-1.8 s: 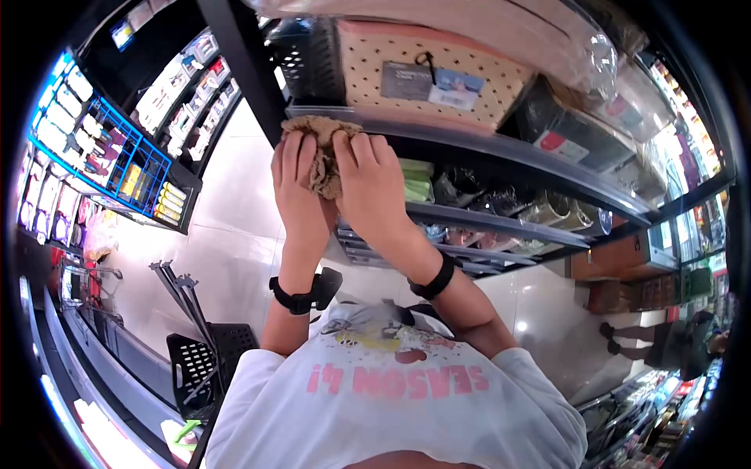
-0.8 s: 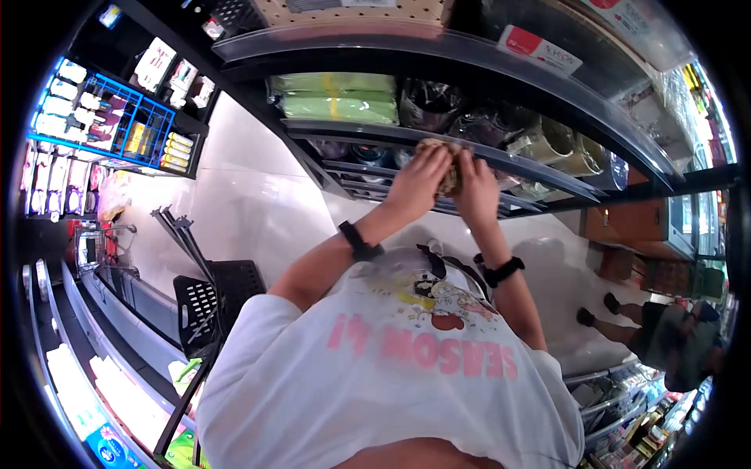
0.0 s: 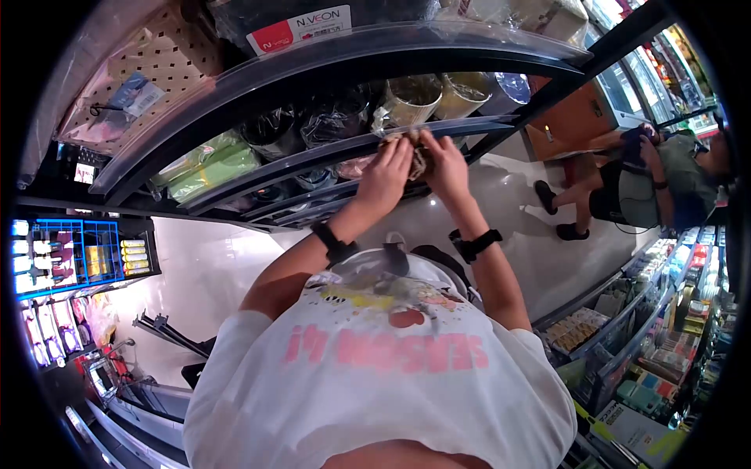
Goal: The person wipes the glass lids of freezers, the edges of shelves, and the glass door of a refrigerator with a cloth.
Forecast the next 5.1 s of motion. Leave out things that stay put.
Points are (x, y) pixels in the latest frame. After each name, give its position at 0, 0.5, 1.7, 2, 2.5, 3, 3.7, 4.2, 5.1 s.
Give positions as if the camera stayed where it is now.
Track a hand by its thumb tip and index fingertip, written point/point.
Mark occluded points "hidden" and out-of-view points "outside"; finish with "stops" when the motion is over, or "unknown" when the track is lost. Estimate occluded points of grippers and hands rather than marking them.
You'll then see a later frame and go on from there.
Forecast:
brown cloth: (417, 157) (468, 142) (204, 225) (97, 244) (104, 229) (191, 228) (171, 244) (185, 233) (334, 212)
left hand: (399, 169)/(409, 143) (454, 154)/(455, 142) (203, 242)/(194, 232) (110, 254)/(87, 250) (115, 235)/(93, 225) (192, 228)/(182, 213) (173, 246)/(165, 236) (190, 228)/(178, 218) (330, 219)/(324, 209)
right hand: (425, 160)/(422, 129) (466, 151)/(472, 121) (212, 228)/(195, 205) (115, 252)/(87, 231) (127, 240)/(92, 223) (201, 231)/(173, 223) (182, 252)/(158, 238) (194, 238)/(169, 225) (342, 215)/(333, 202)

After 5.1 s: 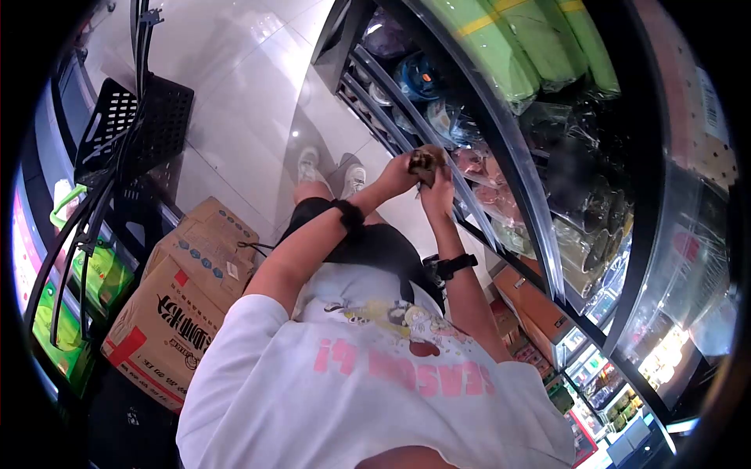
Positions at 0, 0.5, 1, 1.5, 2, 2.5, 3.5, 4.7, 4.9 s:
brown cloth: (424, 165) (371, 91) (452, 186) (482, 237) (434, 175) (348, 109) (378, 142) (389, 146) (387, 146)
left hand: (418, 168)/(423, 155) (363, 95)/(363, 84) (450, 197)/(450, 186) (473, 242)/(477, 237) (420, 187)/(423, 180) (345, 124)/(347, 114) (375, 159)/(380, 157) (385, 142)/(390, 141) (382, 141)/(389, 139)
right hand: (422, 174)/(431, 157) (367, 101)/(374, 82) (452, 191)/(452, 180) (478, 234)/(485, 228) (428, 177)/(450, 163) (353, 114)/(364, 89) (368, 154)/(373, 143) (393, 151)/(395, 142) (392, 152)/(394, 142)

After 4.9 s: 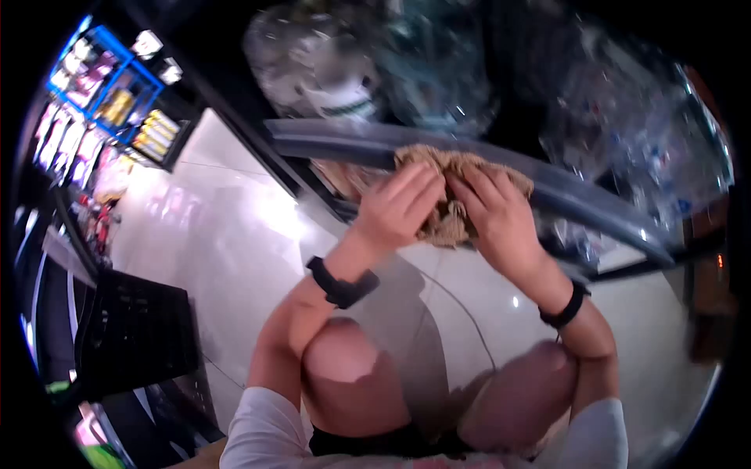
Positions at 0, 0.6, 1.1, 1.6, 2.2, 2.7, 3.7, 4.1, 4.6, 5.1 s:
brown cloth: (452, 197) (530, 299) (490, 258) (429, 244) (511, 276) (484, 260) (517, 271) (456, 253) (471, 257) (391, 270)
left hand: (432, 195)/(440, 172) (506, 299)/(508, 293) (462, 262)/(465, 256) (412, 255)/(418, 244) (482, 280)/(488, 273) (458, 261)/(461, 254) (491, 272)/(497, 266) (428, 256)/(435, 246) (453, 273)/(459, 254) (404, 302)/(405, 290)
right hand: (476, 206)/(461, 173) (546, 307)/(537, 287) (506, 262)/(499, 249) (452, 246)/(444, 237) (533, 281)/(522, 265) (507, 264)/(499, 254) (536, 273)/(531, 258) (480, 256)/(472, 243) (466, 250)/(465, 243) (403, 320)/(407, 314)

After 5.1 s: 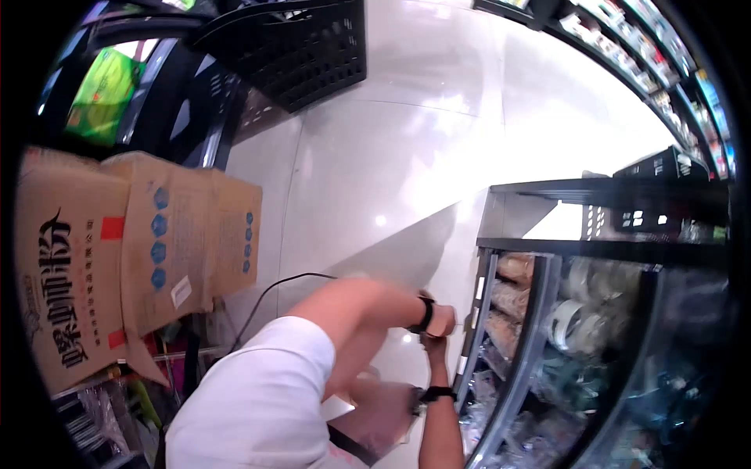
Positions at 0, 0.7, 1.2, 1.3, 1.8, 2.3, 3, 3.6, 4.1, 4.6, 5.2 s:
brown cloth: (462, 349) (461, 315) (517, 6) outside hidden hidden hidden hidden hidden hidden hidden
right hand: (418, 330)/(421, 328) (474, 359)/(477, 328) (590, 49)/(571, 33) (607, 27)/(593, 16) unknown

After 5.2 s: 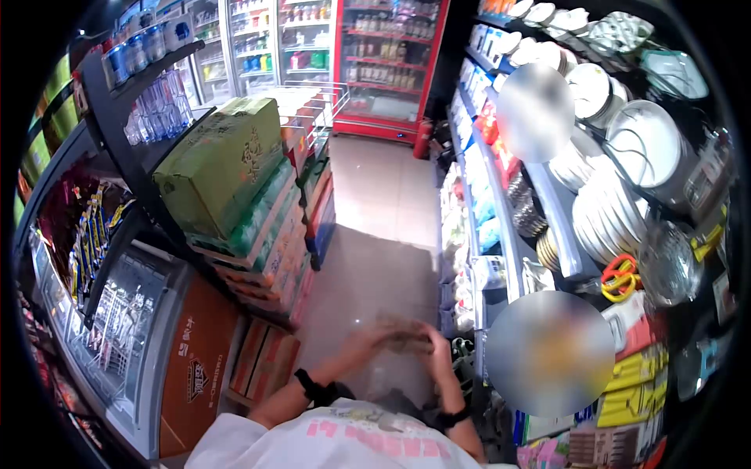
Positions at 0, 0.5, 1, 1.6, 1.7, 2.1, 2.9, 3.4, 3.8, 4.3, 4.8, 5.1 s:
brown cloth: (404, 335) (373, 225) (507, 161) (529, 154) (526, 148) (511, 129) (431, 83) (433, 89) (423, 39) (408, 16) outside outside
left hand: (380, 343)/(394, 328) (362, 232)/(370, 220) (488, 164)/(501, 155) (515, 157)/(527, 152) (512, 151)/(524, 146) (498, 132)/(508, 127) (429, 84)/(430, 80) (427, 85)/(429, 84) (420, 41)/(422, 37) (404, 23)/(404, 17) (388, 1)/outside outside
right hand: (413, 344)/(417, 329) (390, 233)/(389, 222) (492, 174)/(498, 172) (514, 156)/(529, 151) (511, 151)/(525, 144) (500, 135)/(509, 126) (432, 89)/(433, 83) (435, 91)/(435, 91) (428, 44)/(426, 39) (409, 26)/(408, 16) outside outside

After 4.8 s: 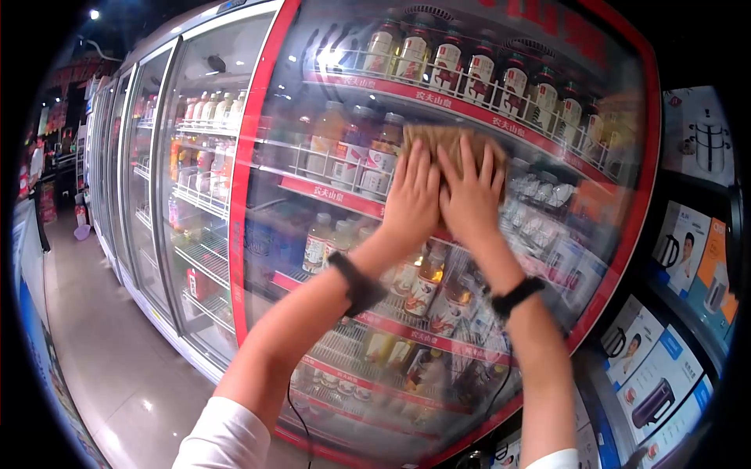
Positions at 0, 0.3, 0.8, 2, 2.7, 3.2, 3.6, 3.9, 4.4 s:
brown cloth: (453, 158) (434, 92) (356, 168) (310, 63) (276, 76) (360, 25) (313, 28) (297, 26) (465, 20)
left hand: (437, 188)/(430, 156) (413, 115)/(409, 78) (355, 201)/(339, 166) (293, 75)/(291, 49) (264, 91)/(257, 66) (346, 35)/(348, 23) (290, 37)/(291, 21) (282, 35)/(283, 20) (451, 23)/(458, 12)
right hand: (442, 180)/(443, 146) (417, 111)/(422, 75) (356, 201)/(346, 162) unknown

